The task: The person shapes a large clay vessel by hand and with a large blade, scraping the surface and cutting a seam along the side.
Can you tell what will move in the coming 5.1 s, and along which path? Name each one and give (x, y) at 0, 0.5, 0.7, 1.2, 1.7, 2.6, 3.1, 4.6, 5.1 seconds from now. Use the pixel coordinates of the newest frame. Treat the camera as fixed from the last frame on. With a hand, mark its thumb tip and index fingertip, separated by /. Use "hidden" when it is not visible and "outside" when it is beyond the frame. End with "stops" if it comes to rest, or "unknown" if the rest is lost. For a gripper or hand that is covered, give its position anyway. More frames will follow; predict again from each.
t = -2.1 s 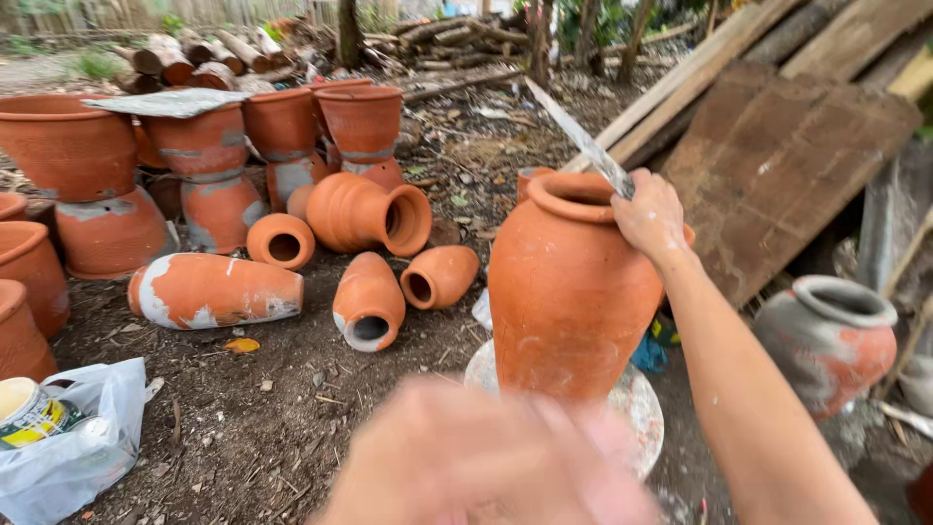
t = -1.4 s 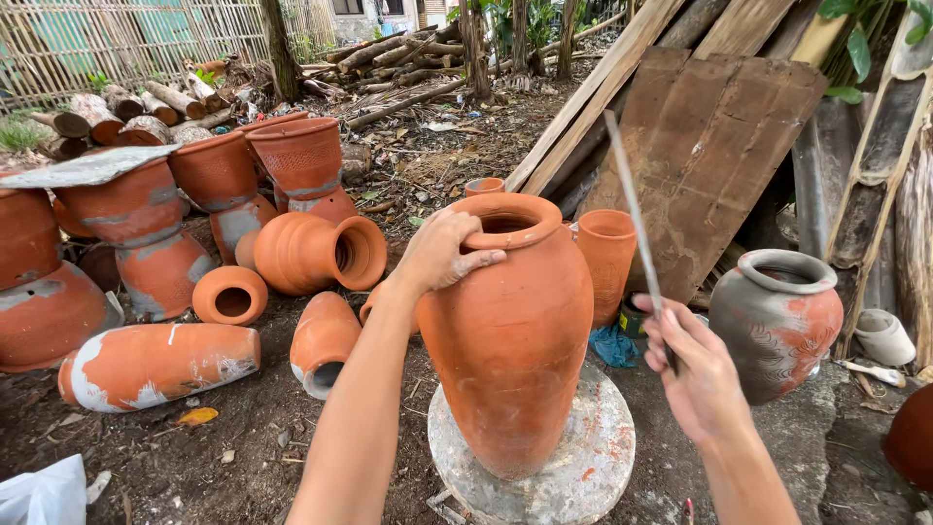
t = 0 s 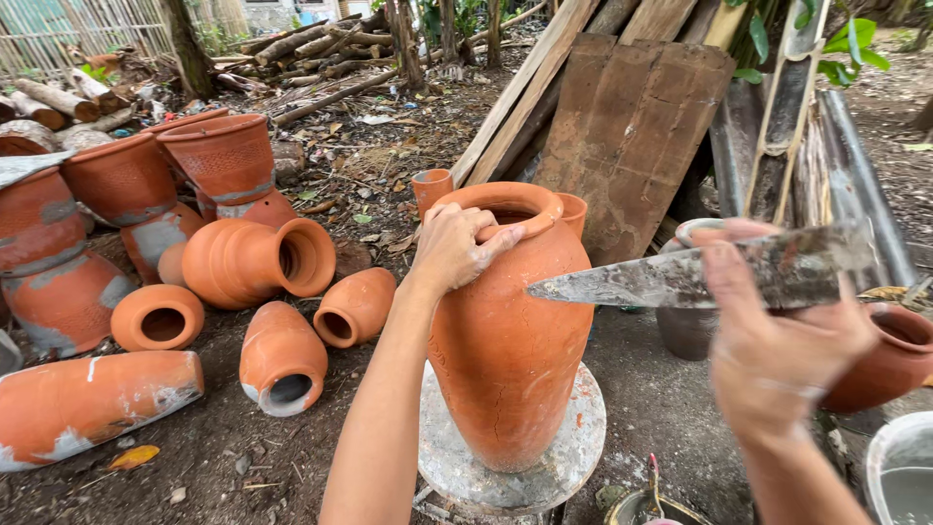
large metal blade: (707, 273) (707, 302) (726, 326) (692, 287) (719, 308) (700, 353) (698, 357) (665, 349) (653, 350)
round gray turntable: (509, 427) (491, 418) (483, 420) stops
left hand: (519, 232)/(492, 240) (522, 215)/(495, 242) (511, 201)/(496, 232) (506, 199)/(484, 241) stops
right hand: (728, 235)/(743, 227) (642, 289)/(636, 278) (657, 287)/(641, 296) (604, 270)/(597, 281) (626, 276)/(623, 273) (628, 297)/(623, 283) (633, 302)/(627, 290) (582, 295)/(572, 294) (572, 296)/(564, 291)

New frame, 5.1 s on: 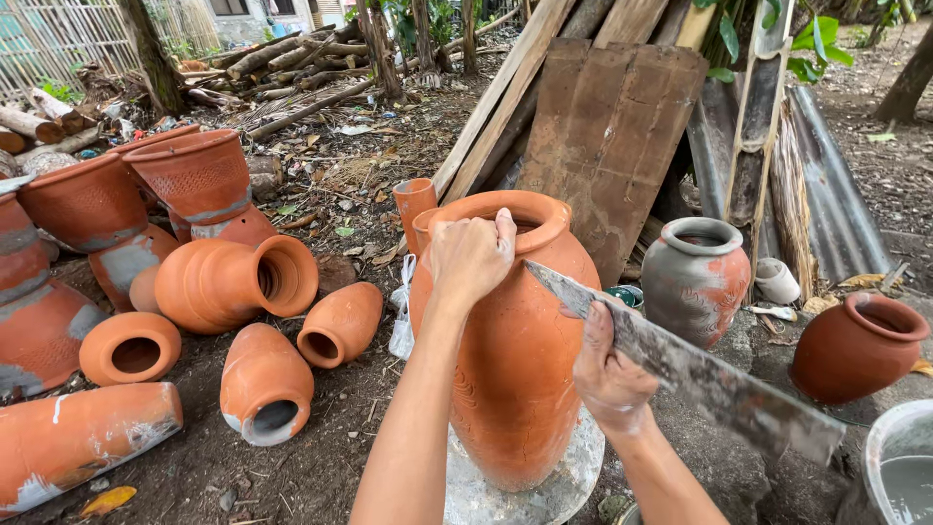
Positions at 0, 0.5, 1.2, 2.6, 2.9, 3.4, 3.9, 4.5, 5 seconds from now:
large metal blade: (682, 362) (674, 367) (729, 322) (704, 335) (708, 322) (707, 347) (703, 374) (732, 391) (727, 351)
right hand: (592, 309)/(582, 303) (587, 304)/(580, 302) (611, 294)/(605, 286) (590, 289)/(583, 284) (592, 292)/(585, 286) (587, 301)/(583, 296) (612, 313)/(605, 310) (651, 332)/(624, 315) (605, 309)/(592, 308)

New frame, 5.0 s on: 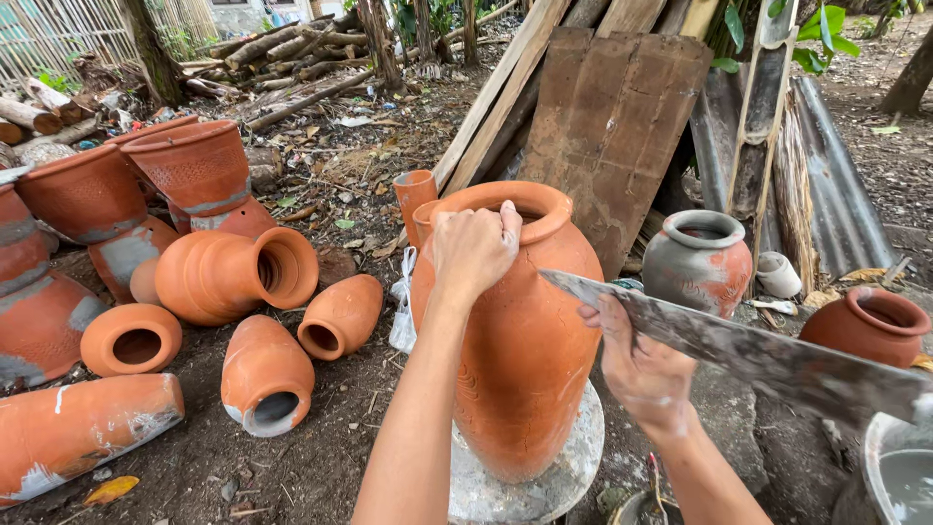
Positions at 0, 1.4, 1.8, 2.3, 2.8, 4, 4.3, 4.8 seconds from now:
large metal blade: (729, 344) (743, 343) (741, 333) (735, 386) (716, 383) (718, 377) (722, 387) (714, 360)
right hand: (606, 301)/(593, 300) (618, 304)/(618, 284) (610, 295)/(600, 281) (673, 328)/(659, 298) (593, 304)/(585, 287) (589, 292)/(580, 274) stops

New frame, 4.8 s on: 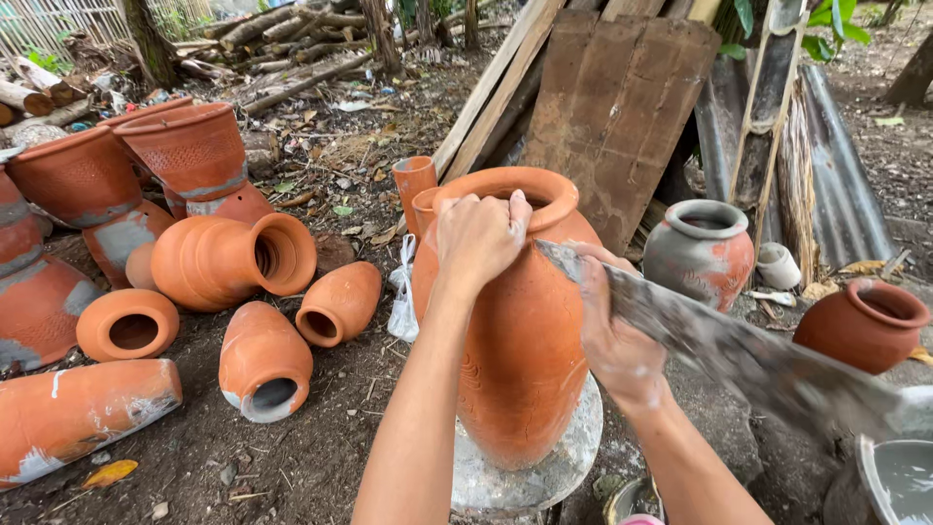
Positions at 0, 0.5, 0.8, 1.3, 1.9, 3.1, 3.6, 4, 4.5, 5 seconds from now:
large metal blade: (714, 343) (753, 269) (764, 359) (744, 358) (739, 337) (725, 376) (731, 347) (733, 378) (755, 355) (746, 355)
round gray turntable: (507, 430) (499, 416) (494, 424) stops
left hand: (520, 195)/(502, 233) (491, 263)/(426, 218) (475, 349)/(411, 322) (490, 370)/(418, 349) (482, 274)/(433, 233) (526, 214)/(518, 208) stops
right hand: (589, 267)/(581, 251) (636, 245)/(642, 235) (655, 288)/(654, 286) (650, 303)/(647, 288) (603, 291)/(600, 273) (640, 313)/(633, 288) (612, 291)/(606, 274) (626, 304)/(622, 283) (645, 296)/(641, 272) (627, 298)/(623, 275)

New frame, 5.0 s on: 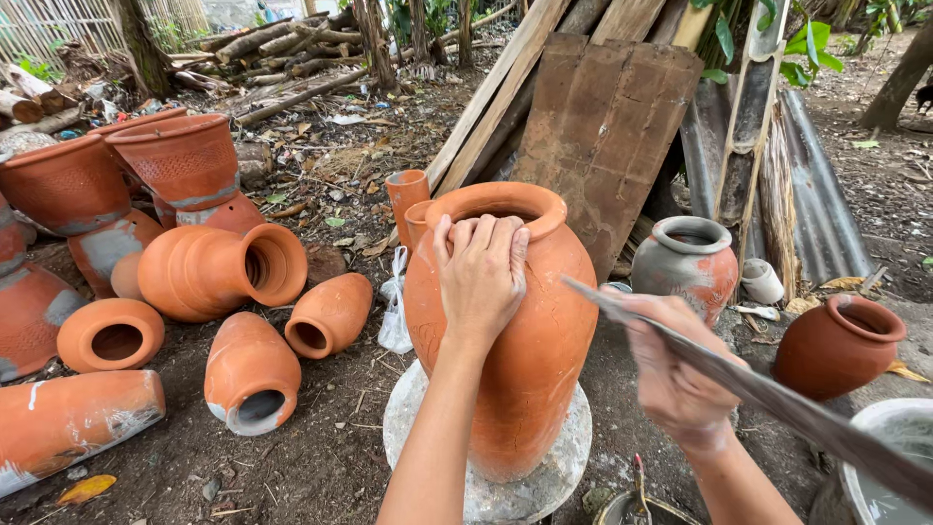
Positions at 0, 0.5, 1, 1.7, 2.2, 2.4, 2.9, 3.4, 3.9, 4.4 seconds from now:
large metal blade: (741, 379) (731, 371) (729, 365) (739, 378) (752, 345) (737, 329) (724, 321) (746, 335) (750, 321) (726, 304)
right hand: (624, 320)/(620, 298) (597, 313)/(589, 296) (589, 318)/(578, 295) (608, 311)/(602, 291) (606, 308)/(594, 292) (592, 312)/(582, 296) (616, 307)/(607, 290) (612, 305)/(603, 287) (614, 298)/(603, 283) (600, 300)/(588, 288)

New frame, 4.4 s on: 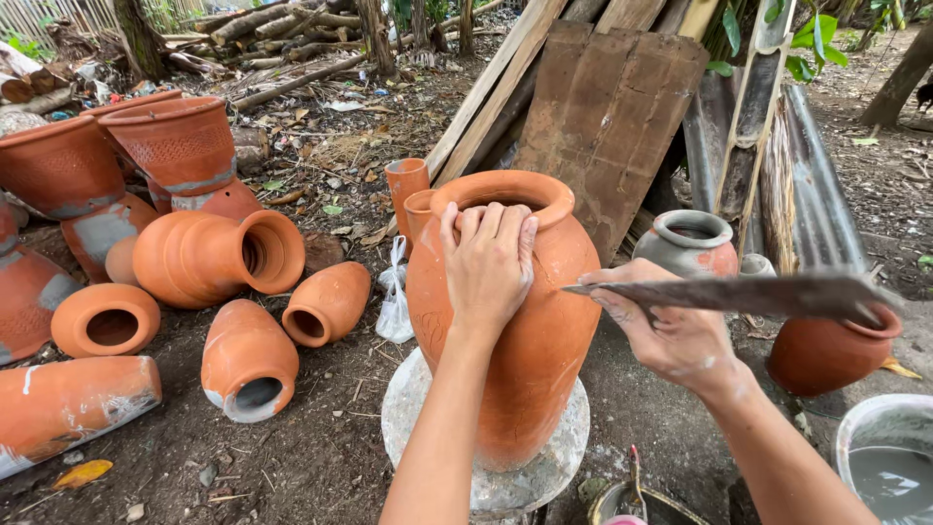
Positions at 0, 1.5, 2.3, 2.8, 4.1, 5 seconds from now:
large metal blade: (732, 295) (743, 363) (741, 385) (768, 402) (755, 388) (754, 413)
right hand: (605, 289)/(593, 277) (625, 317)/(618, 300) (634, 323)/(655, 307) (675, 329)/(678, 308) (655, 322)/(645, 303) (657, 329)/(652, 309)

